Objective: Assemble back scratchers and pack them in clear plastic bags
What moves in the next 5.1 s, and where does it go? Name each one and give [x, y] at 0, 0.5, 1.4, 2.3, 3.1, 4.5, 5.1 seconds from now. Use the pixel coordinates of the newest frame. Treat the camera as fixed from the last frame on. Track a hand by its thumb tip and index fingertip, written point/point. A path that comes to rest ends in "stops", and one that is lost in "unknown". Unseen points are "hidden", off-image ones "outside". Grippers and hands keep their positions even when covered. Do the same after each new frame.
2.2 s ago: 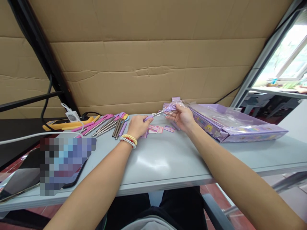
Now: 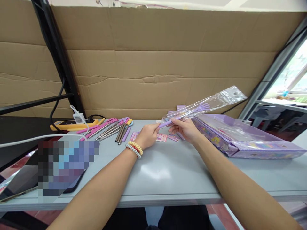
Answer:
purple telescopic back scratcher: [185, 116] [189, 113] [183, 113] [176, 115] [175, 115] [149, 127] [157, 124]
clear plastic bag: [204, 105] [203, 104] [191, 105] [179, 108] [177, 110] [146, 121] [155, 113]
left hand: [159, 128]/[163, 128] [161, 129]/[161, 119] [164, 134]/[165, 120] [164, 135]/[167, 123] [164, 136]/[169, 124] [139, 107]/[139, 110] [156, 106]/[155, 113]
right hand: [171, 120]/[170, 122] [168, 123]/[167, 126] [164, 128]/[165, 132] [163, 132]/[166, 137] [165, 134]/[165, 138] [166, 152]/[167, 150] [157, 150]/[160, 148]

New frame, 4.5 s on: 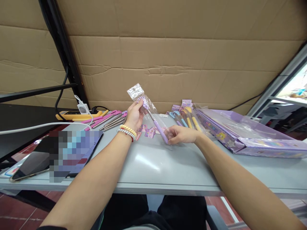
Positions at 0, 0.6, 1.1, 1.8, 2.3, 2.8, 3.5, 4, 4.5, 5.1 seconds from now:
purple telescopic back scratcher: [153, 119] [162, 116] [173, 118] [171, 121] [168, 124] [167, 125] [166, 127] [167, 125] [163, 113] [155, 118]
clear plastic bag: [150, 114] [160, 105] [176, 106] [180, 102] [182, 102] [180, 106] [177, 107] [177, 109] [163, 109] [154, 116]
left hand: [144, 98]/[144, 102] [163, 97]/[161, 105] [185, 98]/[176, 104] [192, 77]/[182, 91] [190, 77]/[186, 88] [185, 82]/[184, 89] [178, 83]/[179, 90] [184, 81]/[182, 88] [149, 66]/[156, 80] [156, 112]/[154, 112]
right hand: [169, 144]/[170, 143] [159, 142]/[163, 141] [172, 117]/[167, 126] [169, 115]/[174, 125] [168, 116]/[173, 125] [167, 116]/[173, 125] [165, 118]/[167, 125] [167, 119]/[172, 126] [160, 125]/[164, 131] [161, 146]/[156, 137]

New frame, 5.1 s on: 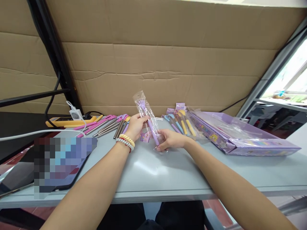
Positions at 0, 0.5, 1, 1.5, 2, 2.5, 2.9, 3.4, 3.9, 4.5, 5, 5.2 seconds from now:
purple telescopic back scratcher: [150, 123] [145, 120] [138, 117] [138, 118] [152, 115] [156, 117] [145, 107] [151, 110] [148, 106] [147, 104] [152, 109] [159, 114]
clear plastic bag: [149, 120] [145, 119] [138, 116] [138, 117] [151, 111] [156, 113] [146, 103] [154, 105] [151, 102] [149, 100] [154, 104] [164, 110]
small purple label card: [145, 137] [145, 137] [145, 137] [145, 137] [145, 137] [145, 137] [145, 137] [145, 137] [145, 137] [146, 139] [164, 124] [181, 107]
left hand: [150, 116]/[148, 117] [151, 117]/[147, 118] [147, 117]/[144, 116] [149, 119]/[145, 117] [161, 124]/[158, 122] [163, 138]/[163, 126] [146, 126]/[147, 118] [146, 128]/[148, 120] [144, 126]/[146, 117] [142, 125]/[145, 116] [143, 127]/[146, 118] [143, 128]/[151, 120]
right hand: [157, 151]/[151, 141] [155, 142]/[156, 138] [156, 144]/[155, 126] [158, 134]/[157, 136] [158, 135]/[158, 137] [159, 130]/[166, 127] [156, 133]/[158, 129] [160, 135]/[162, 132] [158, 133]/[159, 131] [144, 142]/[147, 136] [160, 125]/[162, 127] [176, 116]/[178, 118]

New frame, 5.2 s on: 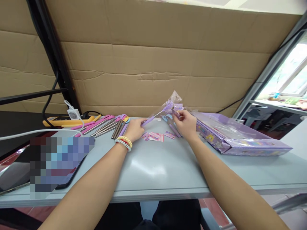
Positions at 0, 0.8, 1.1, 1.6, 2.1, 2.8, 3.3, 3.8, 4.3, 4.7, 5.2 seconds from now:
clear plastic bag: [162, 111] [163, 118] [162, 116] [162, 116] [161, 118] [163, 119] stops
small purple label card: [178, 108] [191, 110] [191, 110] [188, 112] [190, 113] stops
left hand: [141, 128]/[149, 121] [138, 127]/[146, 120] [135, 123]/[141, 116] [136, 123]/[142, 118] [137, 123]/[142, 117] [138, 124]/[144, 115] [137, 124]/[143, 115] [138, 124]/[143, 116] [138, 124]/[143, 118] [139, 125]/[145, 120] [137, 125]/[143, 121]
right hand: [174, 116]/[176, 118] [187, 111]/[192, 112] [186, 111]/[194, 109] [185, 113]/[185, 112] [188, 112]/[186, 113] [188, 111]/[187, 113] [185, 119]/[185, 116] [186, 117]/[188, 115] [187, 118]/[187, 116] [188, 117]/[189, 114] [185, 116]/[187, 114]

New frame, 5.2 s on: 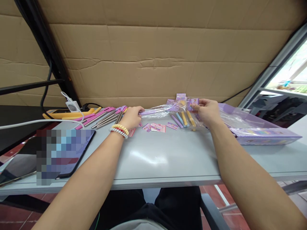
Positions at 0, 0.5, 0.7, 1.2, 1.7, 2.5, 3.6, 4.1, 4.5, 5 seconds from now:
small purple label card: [193, 104] [192, 103] [190, 103] [190, 104] [188, 104] [187, 104] [185, 107] stops
right hand: [189, 105]/[191, 103] [188, 104]/[196, 102] [188, 106]/[193, 102] [187, 107]/[188, 106] [186, 106]/[188, 106] [190, 104]/[188, 105] [186, 109]/[191, 107] [187, 113]/[187, 110] [186, 110]/[192, 109] [185, 110]/[192, 108]

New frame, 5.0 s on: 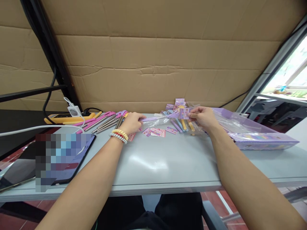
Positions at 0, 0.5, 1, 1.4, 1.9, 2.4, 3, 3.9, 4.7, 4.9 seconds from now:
purple telescopic back scratcher: [158, 118] [158, 116] [163, 119] [165, 122] [157, 109] [157, 110] [161, 111] [193, 107] [188, 114] [188, 114]
clear plastic bag: [164, 119] [163, 116] [167, 119] [168, 122] [158, 109] [158, 109] [160, 108] [192, 106] [189, 114] [189, 114]
small purple label card: [184, 114] [181, 110] [189, 111] [187, 111] [165, 90] [157, 85] [154, 83] [188, 89] [183, 102] [183, 102]
left hand: [141, 122]/[147, 119] [142, 123]/[147, 119] [146, 125]/[151, 122] [147, 134]/[152, 131] [154, 126]/[152, 121] [164, 129]/[157, 122] [165, 130]/[161, 125] [163, 130]/[161, 130] [158, 131]/[159, 132] [156, 130]/[157, 130]
right hand: [184, 115]/[191, 113] [191, 104]/[186, 108] [184, 111]/[190, 112] [184, 112]/[188, 113] [181, 107]/[183, 112] [161, 127]/[160, 125] [164, 125]/[168, 126] [194, 115]/[199, 115] [186, 116]/[189, 115] [177, 121]/[180, 117]

